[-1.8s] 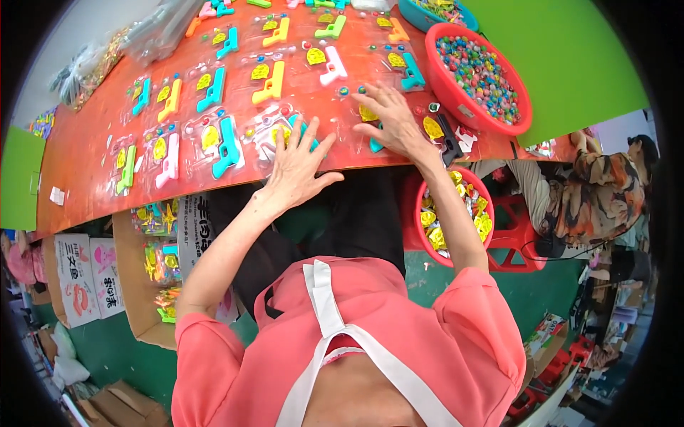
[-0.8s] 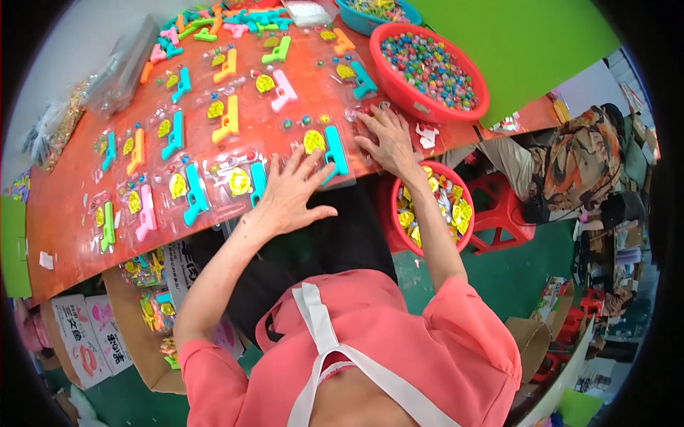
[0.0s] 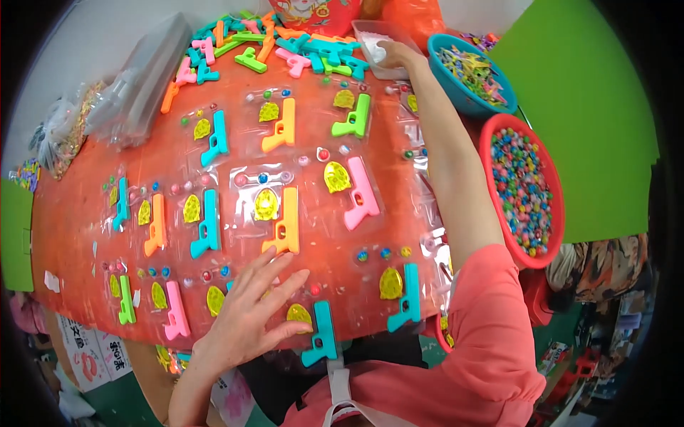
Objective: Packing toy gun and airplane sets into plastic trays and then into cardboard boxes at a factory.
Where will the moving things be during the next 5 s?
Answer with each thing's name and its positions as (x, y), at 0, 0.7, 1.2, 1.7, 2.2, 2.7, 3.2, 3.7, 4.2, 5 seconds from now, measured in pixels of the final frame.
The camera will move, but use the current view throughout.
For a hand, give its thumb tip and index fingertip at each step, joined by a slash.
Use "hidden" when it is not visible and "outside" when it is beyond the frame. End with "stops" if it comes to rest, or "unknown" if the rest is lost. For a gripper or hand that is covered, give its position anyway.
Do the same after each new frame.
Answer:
bunch of small white plastic spoons: hidden (400, 46) (376, 56) (333, 150) (310, 170) (319, 185) (316, 194) (332, 185) (281, 210) (301, 238)
left hand: (307, 329)/(305, 274) (341, 278)/(348, 237) (324, 90)/(364, 102) (312, 126)/(334, 128) (300, 140)/(322, 143) (309, 152)/(331, 158) (309, 159)/(331, 168) (341, 158)/(351, 164) (291, 193)/(303, 200) (318, 225)/(323, 232)
right hand: (377, 62)/(376, 44) (408, 38)/(405, 36) (385, 53)/(380, 51) (367, 100)/(365, 90) (385, 121)/(381, 115) (386, 119)/(386, 113) (382, 131)/(382, 125) (342, 152)/(339, 155) (372, 63)/(382, 53) (403, 36)/(404, 39)

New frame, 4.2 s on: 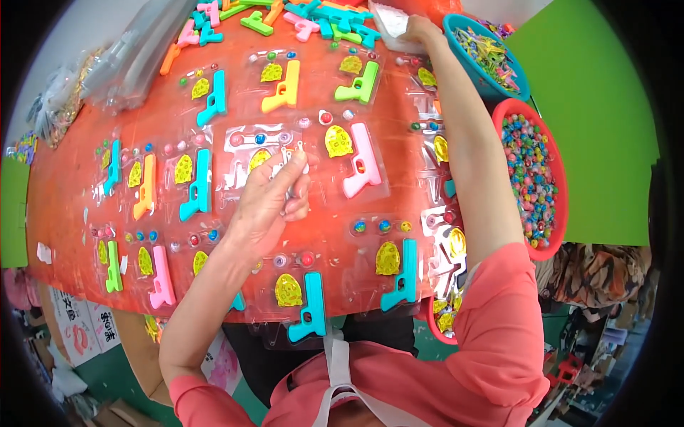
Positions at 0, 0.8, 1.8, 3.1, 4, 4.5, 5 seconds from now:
bunch of small white plastic spoons: (287, 171) (306, 202) (323, 240) (281, 367) (282, 357) (339, 348) (398, 321)
small white plastic spoon: hidden hidden hidden (282, 253) (279, 310) stops
left hand: (301, 153)/(312, 162) (326, 190)/(331, 199) (316, 215)/(333, 217) (270, 353)/(288, 360) (272, 343)/(291, 347) (343, 339)/(357, 339) (415, 314)/(423, 300)
right hand: (397, 36)/(409, 27) (434, 12)/(434, 15) (329, 230)/(323, 222) (307, 237)/(305, 227) (293, 295)/(294, 288) (358, 347)/(365, 336) (420, 311)/(419, 303)

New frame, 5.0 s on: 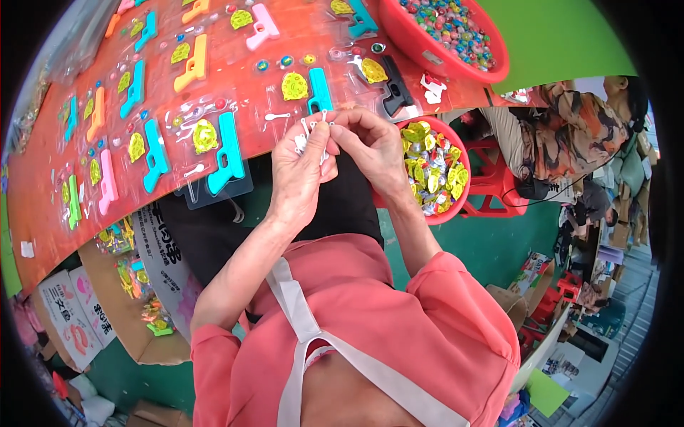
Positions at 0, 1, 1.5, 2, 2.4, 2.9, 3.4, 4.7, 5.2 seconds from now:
bunch of small white plastic spoons: (311, 142) (276, 102) (249, 105) (199, 111) (189, 107) (160, 128) (161, 137) (137, 238) (116, 217)
small white plastic spoon: hidden hidden (257, 85) (229, 45) (201, 51) hidden hidden hidden hidden
small white plastic spoon: hidden hidden hidden hidden (198, 108) (163, 94) (166, 78) stops
left hand: (322, 123)/(332, 116) (291, 82)/(305, 89) (268, 84)/(278, 93) (205, 91)/(222, 87) (190, 89)/(204, 79) (154, 107)/(168, 100) (140, 118)/(161, 106) (125, 225)/(132, 213) (107, 200)/(115, 190)
right hand: (334, 129)/(332, 125) (334, 21)/(333, 21) (271, 81)/(267, 82) (246, 32)/(248, 27) (211, 93)/(200, 89) (172, 75)/(173, 77) (166, 98)/(163, 93) (96, 183)/(93, 179) (106, 194)/(107, 191)

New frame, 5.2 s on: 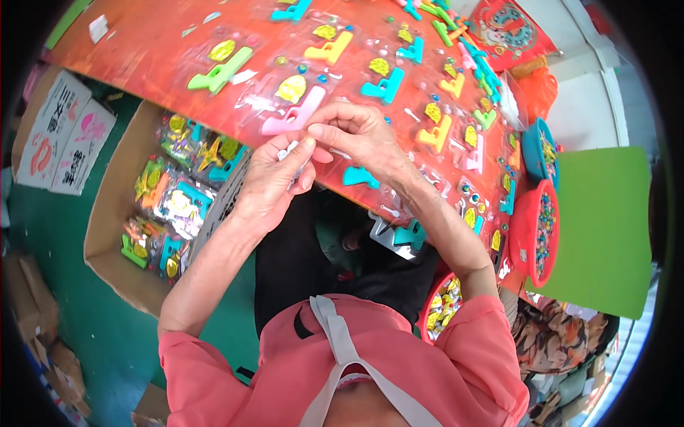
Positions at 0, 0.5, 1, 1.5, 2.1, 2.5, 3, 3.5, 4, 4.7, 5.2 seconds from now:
bunch of small white plastic spoons: (290, 156) (331, 118) (321, 124) (306, 119) (289, 90) (255, 91) (251, 110) (259, 129) (268, 125) (363, 63) (405, 73)
left hand: (308, 136)/(317, 137) (330, 84)/(354, 92) (315, 86)/(337, 88) (304, 88)/(328, 96) (301, 73)/(308, 79) (269, 72)/(274, 76) (259, 86)/(266, 89) (266, 108)/(272, 112) (272, 103)/(279, 109) (377, 52)/(376, 58) (421, 68)/(422, 70)
right hand: (313, 130)/(308, 127) (359, 57)/(357, 53) (344, 117)/(335, 100) (335, 101)/(332, 93) (319, 73)/(320, 76) (311, 36)/(311, 32) (336, 135)/(333, 129) (337, 141)/(327, 133) (332, 140)/(329, 135) (401, 32)/(398, 34) (438, 74)/(438, 75)

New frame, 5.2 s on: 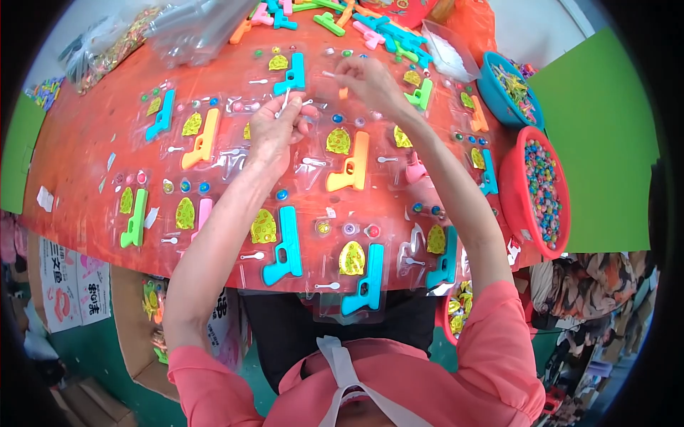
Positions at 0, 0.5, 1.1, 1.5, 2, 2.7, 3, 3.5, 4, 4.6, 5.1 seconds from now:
bunch of small white plastic spoons: (287, 114) (319, 127) (356, 150) (363, 179) (333, 180) (224, 227) (200, 227) (167, 230) (149, 244) (140, 250) (153, 269)
small white plastic spoon: hidden hidden hidden hidden hidden hidden hidden hidden hidden (145, 235) (123, 208)
left hand: (300, 98)/(305, 96) (335, 113)/(336, 110) (374, 128)/(379, 139) (384, 153)/(387, 159) (335, 153)/(346, 153) (208, 199)/(226, 190) (189, 208)/(197, 196) (153, 216)/(159, 207) (134, 229)/(144, 220) (126, 232)/(130, 223) (140, 254)/(145, 244)
right hand: (332, 84)/(334, 85) (346, 118)/(342, 116) (380, 104)/(378, 103) (405, 105)/(404, 106) (425, 105)/(426, 95) (233, 224)/(232, 218) (216, 164)/(208, 155) (188, 110)/(191, 103) (158, 107)/(158, 103) (131, 240)/(132, 232) (110, 201)/(113, 196)

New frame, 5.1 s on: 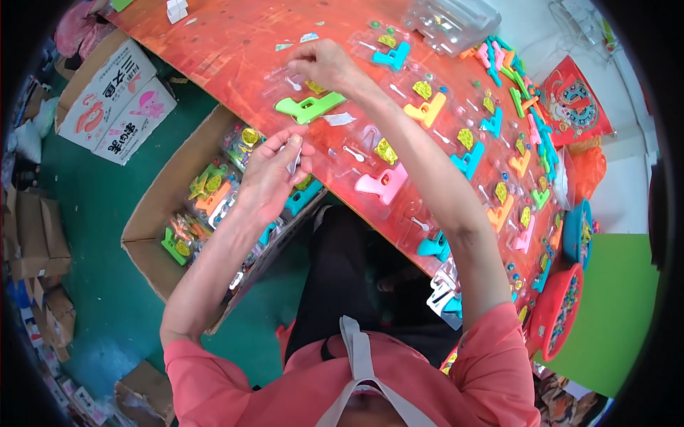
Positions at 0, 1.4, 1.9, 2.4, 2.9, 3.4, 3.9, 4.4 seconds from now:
bunch of small white plastic spoons: (294, 160) (507, 256) (517, 266) (521, 258) (504, 262) (502, 262) (529, 234) hidden
left hand: (297, 137)/(305, 132) (522, 233)/(521, 248) (536, 259)/(528, 266) (542, 253)/(535, 255) (525, 252)/(521, 258) (520, 250)/(515, 258) (540, 217)/(541, 230) (572, 170)/(560, 174)
right hand: (289, 66)/(290, 65) (555, 334)/(555, 333) (553, 338)/(556, 337) (528, 273)/(531, 269) (530, 272)/(534, 270) (545, 271)/(549, 268) (550, 325)/(554, 326) (547, 331)/(552, 330)

